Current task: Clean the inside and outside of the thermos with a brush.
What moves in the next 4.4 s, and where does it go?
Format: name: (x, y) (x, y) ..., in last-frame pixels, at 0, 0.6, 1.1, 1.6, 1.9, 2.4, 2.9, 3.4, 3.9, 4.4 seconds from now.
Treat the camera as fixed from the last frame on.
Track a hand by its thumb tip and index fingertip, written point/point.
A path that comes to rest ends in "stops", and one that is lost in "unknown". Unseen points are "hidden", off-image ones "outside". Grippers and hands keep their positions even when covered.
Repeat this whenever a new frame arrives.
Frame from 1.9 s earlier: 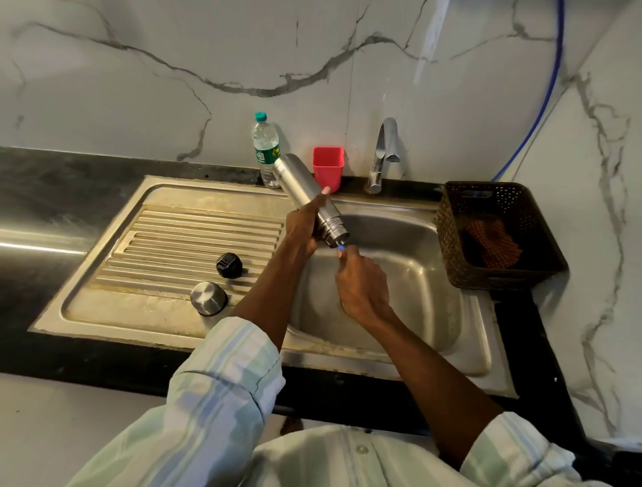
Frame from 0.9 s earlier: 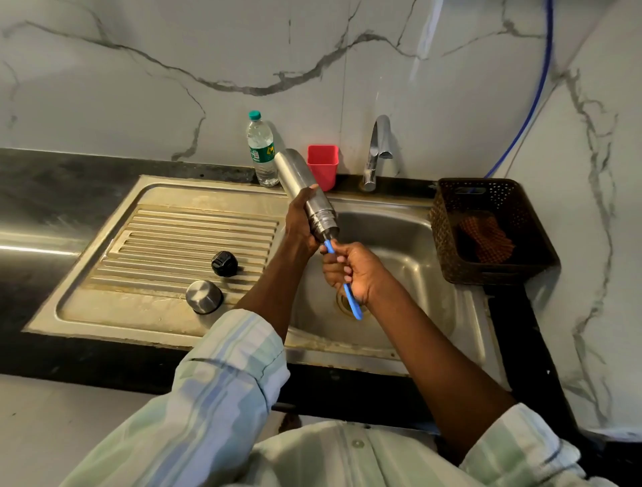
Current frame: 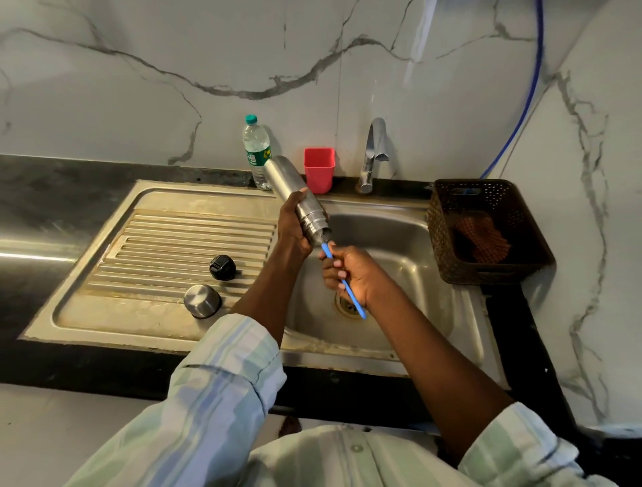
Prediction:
stainless steel thermos: (297, 199) (302, 195) (307, 197) (312, 196) (309, 192) (311, 192) (310, 192) stops
left hand: (310, 194)/(315, 206) (320, 190)/(316, 202) (324, 193)/(320, 206) (303, 182)/(323, 202) (301, 178)/(319, 198) (303, 185)/(316, 203) (305, 184)/(319, 197) (296, 186)/(315, 201) stops
right hand: (332, 246)/(323, 255) (333, 246)/(338, 249) (335, 244)/(334, 254) (330, 247)/(319, 257) (337, 249)/(339, 251) (334, 246)/(336, 248) (333, 250)/(337, 252) (332, 247)/(324, 259) (334, 248)/(331, 256) (331, 250)/(322, 263)

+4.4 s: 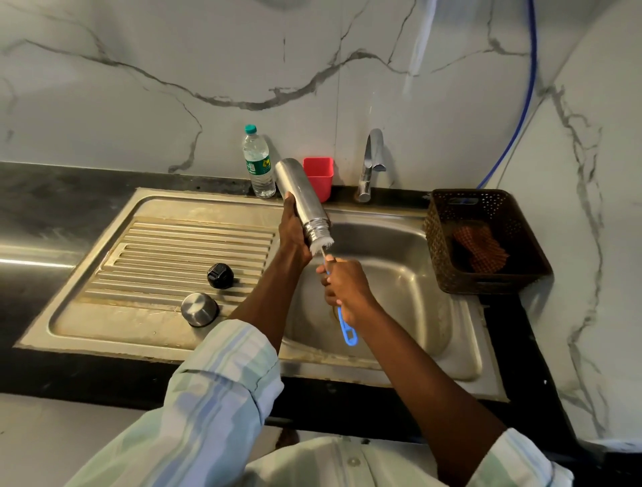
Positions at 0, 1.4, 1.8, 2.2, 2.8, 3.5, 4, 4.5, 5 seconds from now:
stainless steel thermos: (304, 202) (301, 194) (296, 196) (300, 201) (295, 198) (297, 191) (314, 191) (304, 186) (310, 186)
blue and white bottle brush: (323, 249) (322, 243) (323, 239) (328, 241) (330, 243) (326, 241) (333, 235) stops
left hand: (296, 193)/(310, 208) (294, 184)/(308, 197) (288, 185)/(305, 199) (292, 189)/(308, 203) (288, 187)/(301, 200) (288, 182)/(302, 195) (303, 184)/(315, 198) (297, 177)/(312, 192) (300, 178)/(312, 194)
right hand: (328, 260)/(319, 272) (327, 250)/(321, 268) (333, 248)/(332, 249) (336, 247)/(336, 246) (342, 257)/(341, 257) (332, 246)/(332, 253) (333, 238)/(329, 249) (330, 240)/(324, 258) (327, 236)/(320, 252)

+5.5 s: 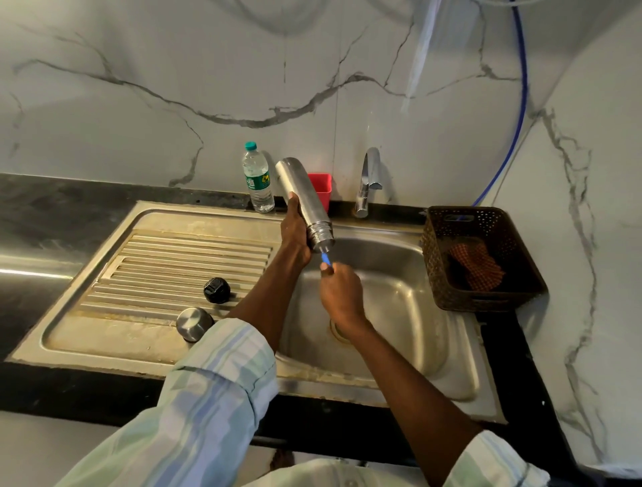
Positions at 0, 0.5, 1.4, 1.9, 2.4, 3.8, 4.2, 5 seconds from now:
stainless steel thermos: (305, 203) (308, 201) (302, 191) (301, 194) (301, 194) (261, 177) (282, 199) (307, 250)
blue and white bottle brush: (324, 254) (327, 252) (324, 245) (330, 257) (332, 278) (345, 308) (351, 276) (359, 301)
left hand: (297, 196)/(310, 209) (299, 197)/(311, 208) (293, 185)/(307, 197) (295, 189)/(302, 200) (298, 190)/(302, 202) (261, 171)/(270, 185) (280, 192)/(292, 201) (294, 245)/(311, 252)
right hand: (329, 265)/(324, 276) (330, 260)/(321, 271) (327, 254)/(323, 261) (336, 264)/(335, 264) (325, 245)/(327, 260) (321, 268)/(318, 277) (329, 235)/(329, 236) (322, 277)/(326, 263)

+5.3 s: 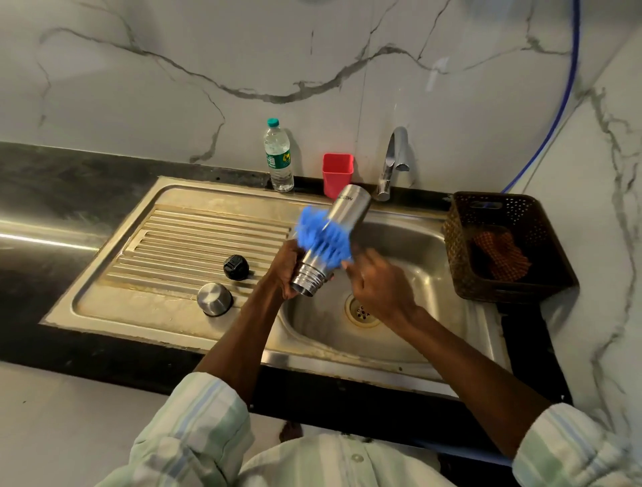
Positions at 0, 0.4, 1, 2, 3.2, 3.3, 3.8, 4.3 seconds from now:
stainless steel thermos: (331, 239) (333, 241) (336, 246) (337, 232) (344, 240) (344, 233) (345, 247) (357, 243)
blue and white bottle brush: (381, 286) (387, 279) (396, 274) (394, 273) (407, 264) (390, 293) (409, 267) (411, 281)
left hand: (318, 240)/(331, 245) (320, 241)/(329, 245) (339, 263)/(337, 250) (329, 221)/(347, 236) (334, 226)/(339, 236) (333, 229)/(337, 240) (345, 231)/(346, 238) (353, 232)/(365, 247)
right hand: (349, 259)/(352, 249) (355, 251)/(360, 250) (366, 245)/(370, 242) (361, 243)/(363, 230) (385, 222)/(388, 225) (357, 265)/(359, 255) (385, 227)/(385, 224) (385, 247)/(387, 236)

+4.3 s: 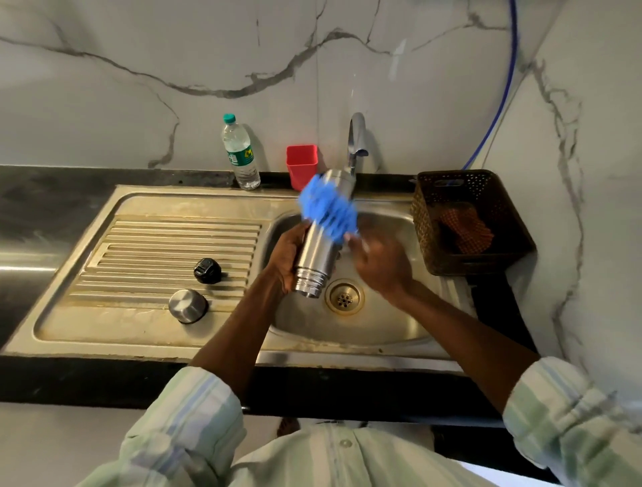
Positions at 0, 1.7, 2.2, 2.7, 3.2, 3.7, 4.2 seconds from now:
stainless steel thermos: (324, 233) (318, 233) (317, 238) (316, 244) (293, 224) (290, 225) (301, 233)
blue and white bottle brush: (380, 264) (371, 296) (367, 286) (374, 261) (356, 282) (358, 293) (346, 278)
left hand: (319, 222)/(332, 236) (311, 219)/(319, 234) unknown
right hand: (351, 234)/(353, 223) (340, 278)/(342, 256) (336, 264)/(338, 245) (348, 230)/(352, 230) (325, 253)/(324, 243) (327, 272)/(324, 255) (308, 260)/(307, 237)

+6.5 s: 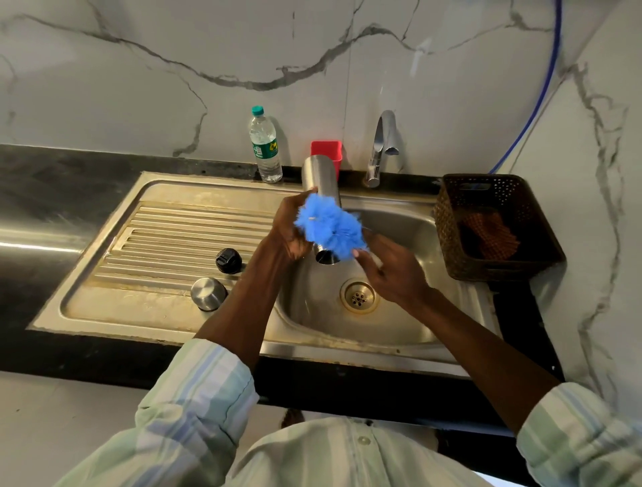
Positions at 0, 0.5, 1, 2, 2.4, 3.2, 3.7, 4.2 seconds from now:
stainless steel thermos: (322, 208) (312, 208) (314, 206) (317, 202) (323, 201) (322, 202) (312, 203) (298, 193)
right hand: (357, 248)/(356, 230) (365, 259)/(363, 238) (349, 249)/(349, 227) (371, 250)/(370, 230) (368, 257)/(366, 236) (362, 258)/(361, 238) (367, 255)/(366, 236) (379, 221)/(372, 228)

